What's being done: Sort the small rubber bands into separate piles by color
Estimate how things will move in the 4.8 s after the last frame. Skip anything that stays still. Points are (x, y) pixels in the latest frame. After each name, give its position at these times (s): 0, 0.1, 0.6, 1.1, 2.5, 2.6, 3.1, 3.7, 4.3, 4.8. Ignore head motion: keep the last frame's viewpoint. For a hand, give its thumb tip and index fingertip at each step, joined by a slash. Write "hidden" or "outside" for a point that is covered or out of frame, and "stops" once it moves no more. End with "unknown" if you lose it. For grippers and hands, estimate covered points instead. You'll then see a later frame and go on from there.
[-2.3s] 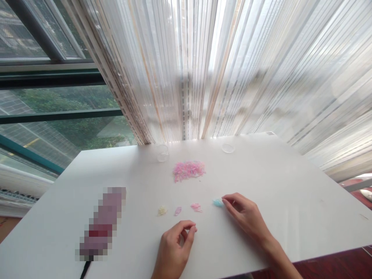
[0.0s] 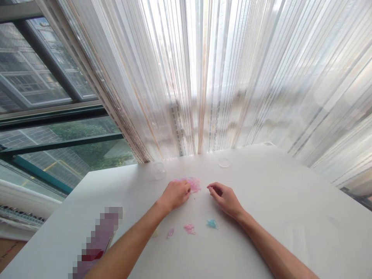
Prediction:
left hand: (187, 192)/(187, 195) (187, 191)/(187, 194) (188, 193)/(188, 193) (188, 190)/(187, 191) (185, 184)/(186, 185) (185, 184)/(186, 184) (186, 185)/(187, 186) (201, 194)/(201, 194) (195, 193)/(196, 192) (186, 187)/(189, 186)
right hand: (209, 188)/(207, 191) (209, 188)/(207, 191) (209, 189)/(207, 191) (209, 188)/(207, 191) (209, 189)/(207, 192) (209, 189)/(207, 192) (209, 190)/(207, 192) (203, 194)/(201, 194) (208, 195)/(205, 195) (209, 195)/(207, 195)

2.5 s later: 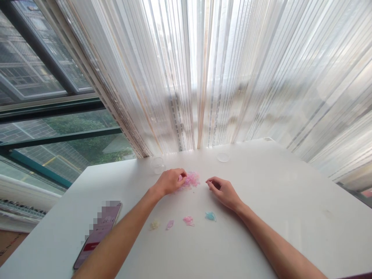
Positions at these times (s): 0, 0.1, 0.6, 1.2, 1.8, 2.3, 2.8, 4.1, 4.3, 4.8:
left hand: (184, 178)/(185, 179) (184, 178)/(186, 178) (185, 179)/(186, 180) (200, 188)/(200, 188) (195, 186)/(195, 186) (185, 180)/(188, 180) (184, 181)/(187, 179) (199, 191)/(200, 188) (200, 189)/(201, 190) (198, 188)/(199, 189)
right hand: (208, 183)/(206, 186) (208, 183)/(206, 185) (208, 183)/(206, 186) (202, 188)/(201, 188) (207, 189)/(204, 189) (208, 188)/(206, 189) (207, 188)/(205, 189) (204, 187)/(202, 190) stops

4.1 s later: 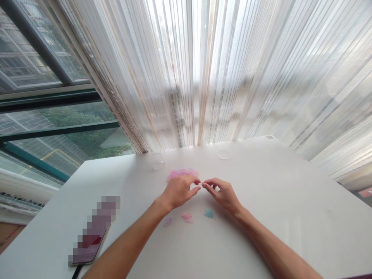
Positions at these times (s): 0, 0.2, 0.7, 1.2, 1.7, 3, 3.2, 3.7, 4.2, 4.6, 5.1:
small blue rubber band: (201, 184) (201, 185) (201, 185) (199, 185) (200, 185) (198, 187) (198, 188) (198, 188) (197, 189) (204, 204) (207, 211)
left hand: (199, 188)/(200, 185) (199, 186)/(200, 187) (198, 185)/(199, 186) (197, 184)/(198, 187) (196, 185)/(197, 188) (194, 188)/(195, 190) (194, 189)/(195, 192) (196, 190)/(196, 190) (195, 191)/(196, 193) (200, 205)/(203, 207) (203, 212)/(206, 214)

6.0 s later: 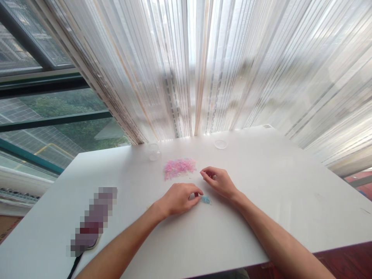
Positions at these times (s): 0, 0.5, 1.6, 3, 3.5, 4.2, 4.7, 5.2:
left hand: (197, 198)/(202, 197) (203, 200)/(206, 199) (205, 206)/(207, 198) (168, 159)/(171, 161) (172, 157)/(175, 159) (171, 158)/(173, 160) (175, 152)/(177, 154) (173, 153)/(176, 155)
right hand: (203, 173)/(201, 177) (203, 171)/(202, 175) (204, 170)/(202, 174) (200, 165)/(200, 169) (186, 151)/(183, 151) (187, 158)/(183, 158) (176, 154)/(177, 157) (177, 154)/(176, 159)

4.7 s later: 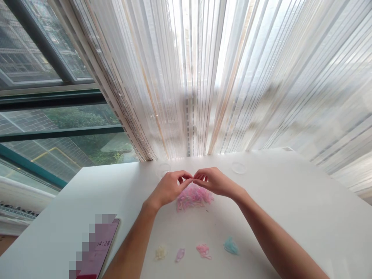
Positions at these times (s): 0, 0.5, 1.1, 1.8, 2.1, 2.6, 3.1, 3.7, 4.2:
left hand: (193, 179)/(194, 181) (193, 183)/(194, 184) (193, 186)/(195, 176) (193, 185)/(195, 185) (193, 184)/(194, 185) (194, 185)/(196, 186) stops
right hand: (194, 181)/(194, 185) (197, 184)/(195, 188) (201, 184)/(198, 190) (201, 186)/(198, 188) stops

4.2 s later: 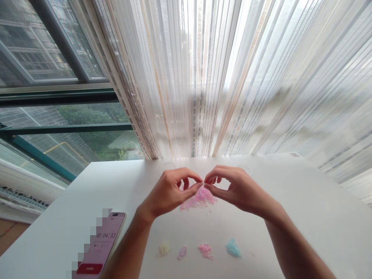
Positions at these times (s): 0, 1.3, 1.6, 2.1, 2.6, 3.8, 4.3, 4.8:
small blue rubber band: (203, 183) (205, 183) (205, 184) (205, 182) (203, 184) (236, 246) hidden hidden
left hand: (201, 186)/(202, 184) (202, 186)/(204, 181) (203, 186)/(204, 181) (201, 186)/(203, 184) (201, 187)/(202, 186) (197, 196)/(196, 194) (194, 196)/(194, 193) (183, 196)/(187, 196)
right hand: (207, 187)/(207, 188) (208, 187)/(207, 190) (207, 188)/(206, 192) (208, 188)/(208, 186) (208, 188)/(207, 189) (240, 249)/(237, 251) (239, 239)/(235, 242) (218, 194)/(215, 195)

